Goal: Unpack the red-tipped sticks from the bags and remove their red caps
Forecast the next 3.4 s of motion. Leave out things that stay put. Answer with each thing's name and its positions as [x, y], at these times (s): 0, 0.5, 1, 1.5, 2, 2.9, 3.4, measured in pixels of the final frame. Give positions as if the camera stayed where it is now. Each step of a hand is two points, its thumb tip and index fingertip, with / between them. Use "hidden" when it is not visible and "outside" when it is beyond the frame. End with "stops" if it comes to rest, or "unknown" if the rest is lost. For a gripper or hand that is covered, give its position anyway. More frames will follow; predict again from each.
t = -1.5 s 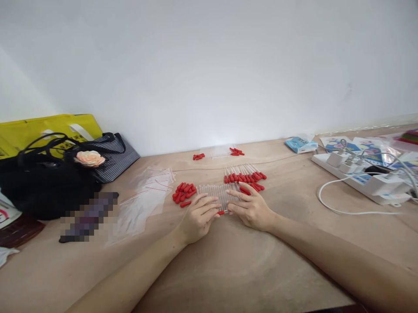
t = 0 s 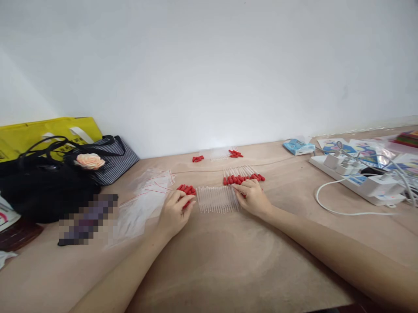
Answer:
red cap: hidden hidden [239, 181] [237, 180] [217, 209] stops
clear stick: hidden hidden hidden hidden [208, 187] [226, 208] [228, 210]
left hand: [193, 202]/[195, 199] [202, 209]/[201, 209] [201, 209]/[199, 211] [202, 208]/[200, 211] [216, 202]/[216, 196] [219, 210]/[222, 207] [219, 211]/[219, 212]
right hand: [236, 190]/[232, 190] [223, 207]/[228, 197] [235, 180]/[238, 182] [235, 178]/[236, 181] [219, 212]/[218, 210] [228, 208]/[226, 207] [232, 208]/[230, 209]

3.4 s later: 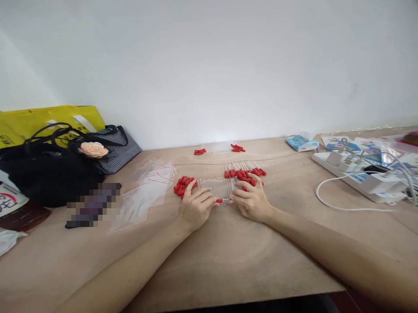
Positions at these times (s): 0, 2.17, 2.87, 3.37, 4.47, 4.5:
red cap: [219, 201] [229, 186] [228, 183] [264, 179] [266, 184] [266, 184]
clear stick: [227, 201] [222, 166] hidden hidden hidden hidden
red cap: hidden hidden [200, 190] [201, 194] [213, 197] [214, 198]
clear stick: hidden hidden [210, 179] [217, 185] [222, 197] [222, 198]
left hand: [218, 201]/[219, 202] [226, 170]/[222, 172] [201, 194]/[198, 195] [201, 196]/[204, 194] [215, 200]/[218, 193] [215, 200]/[218, 194]
right hand: [232, 199]/[229, 200] [233, 192]/[235, 186] [225, 191]/[228, 180] [264, 185]/[259, 177] [224, 197]/[222, 197] [224, 197]/[222, 197]

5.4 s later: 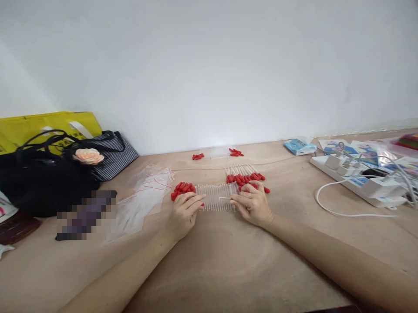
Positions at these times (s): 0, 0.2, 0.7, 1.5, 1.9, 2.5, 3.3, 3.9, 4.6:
red cap: [201, 206] [190, 189] [179, 191] hidden hidden hidden hidden hidden hidden
clear stick: [226, 198] [229, 190] [229, 198] hidden hidden hidden hidden hidden hidden
red cap: hidden hidden hidden [234, 176] [231, 177] [227, 206] [227, 208] [261, 177] [262, 179]
clear stick: hidden hidden hidden [231, 169] [227, 172] [217, 207] [218, 210] [212, 189] [222, 193]
left hand: [203, 206]/[208, 206] [187, 192]/[190, 186] [183, 192]/[181, 189] [203, 205]/[204, 207] [202, 205]/[203, 206] [212, 209]/[217, 205] [209, 208]/[216, 209] [208, 192]/[211, 193] [224, 190]/[221, 186]
right hand: [231, 202]/[230, 201] [234, 196]/[228, 190] [230, 195]/[228, 194] [230, 175]/[235, 179] [231, 173]/[234, 177] [228, 206]/[229, 207] [233, 207]/[230, 208] [258, 179]/[257, 178] [261, 179]/[263, 182]

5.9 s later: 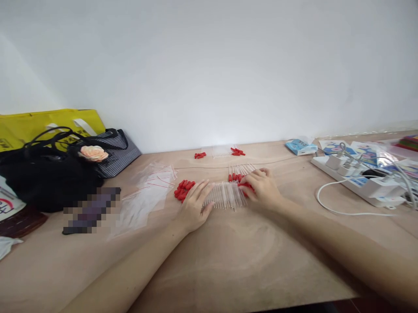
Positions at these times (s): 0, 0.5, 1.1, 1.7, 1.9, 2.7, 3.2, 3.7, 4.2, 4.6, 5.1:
red cap: [245, 184] [231, 203] [228, 205] [246, 185] [262, 176] [263, 178] hidden hidden hidden hidden hidden
clear stick: [234, 185] [222, 204] [220, 206] [208, 189] [212, 183] [219, 187] hidden hidden hidden hidden hidden
red cap: hidden hidden hidden hidden hidden hidden [240, 176] [245, 176] [230, 206] [228, 206] [227, 209]
clear stick: hidden hidden hidden hidden hidden hidden hidden [235, 175] [220, 206] stops
left hand: [212, 202]/[215, 185] [220, 207]/[224, 204] [218, 207]/[223, 208] [205, 191]/[209, 193] [208, 186]/[212, 188] [219, 187]/[218, 182] [209, 202]/[211, 201] [208, 203]/[211, 185] [219, 209]/[224, 198] [219, 208]/[223, 206] [218, 209]/[222, 211]
right hand: [242, 185]/[243, 186] [230, 205]/[228, 202] [230, 207]/[228, 207] [248, 186]/[244, 183] [259, 176]/[257, 176] [263, 174]/[263, 181] [236, 174]/[244, 177] [241, 175]/[244, 178] [229, 207]/[232, 207] [228, 208]/[224, 202] [229, 209]/[228, 209]

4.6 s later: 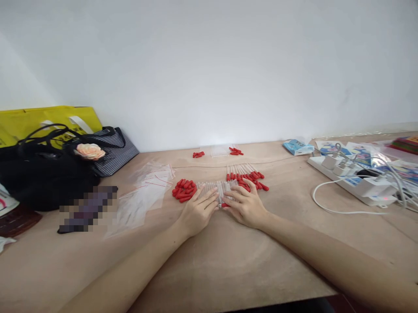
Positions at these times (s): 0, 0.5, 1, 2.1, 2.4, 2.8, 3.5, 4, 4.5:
red cap: [225, 205] [225, 208] [226, 210] [265, 176] [264, 181] [263, 185] hidden hidden hidden
clear stick: [217, 205] [218, 208] [218, 209] [215, 181] [216, 188] [216, 190] hidden hidden hidden
red cap: hidden hidden hidden hidden hidden hidden [257, 172] [231, 201] [226, 206]
left hand: [216, 207]/[220, 205] [215, 208]/[220, 209] [215, 209]/[220, 210] [213, 185]/[213, 184] [215, 186]/[215, 180] [217, 184]/[214, 181] [209, 202]/[211, 198] [215, 206]/[220, 200] [218, 206]/[225, 205]
right hand: [225, 207]/[222, 201] [227, 208]/[225, 208] [228, 210]/[227, 212] [265, 178]/[267, 176] [265, 181]/[266, 185] [266, 177]/[266, 181] [254, 171]/[255, 174] [233, 203]/[230, 200] [229, 207]/[227, 206]

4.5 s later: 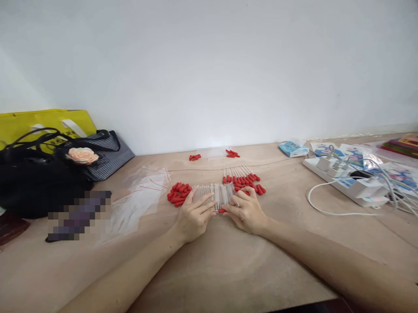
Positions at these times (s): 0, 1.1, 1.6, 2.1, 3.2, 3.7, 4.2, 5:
red cap: [222, 210] [232, 192] [257, 180] [261, 182] hidden hidden hidden hidden
clear stick: [215, 211] [203, 195] [206, 190] [208, 195] hidden hidden hidden hidden
red cap: hidden hidden hidden hidden [255, 173] [257, 175] [229, 208] [223, 213]
clear stick: hidden hidden hidden hidden [249, 169] [250, 170] [218, 209] [216, 213]
left hand: [214, 211]/[221, 210] [198, 200]/[203, 198] [204, 191]/[207, 183] [206, 193]/[207, 190] [203, 208]/[206, 209] [203, 207]/[206, 208] [209, 210]/[214, 203] [214, 212]/[219, 212]
right hand: [225, 212]/[223, 210] [235, 193]/[231, 189] [257, 181]/[260, 184] [260, 179]/[262, 188] [254, 174]/[256, 176] [255, 171]/[258, 178] [228, 209]/[231, 210] [226, 214]/[226, 214]

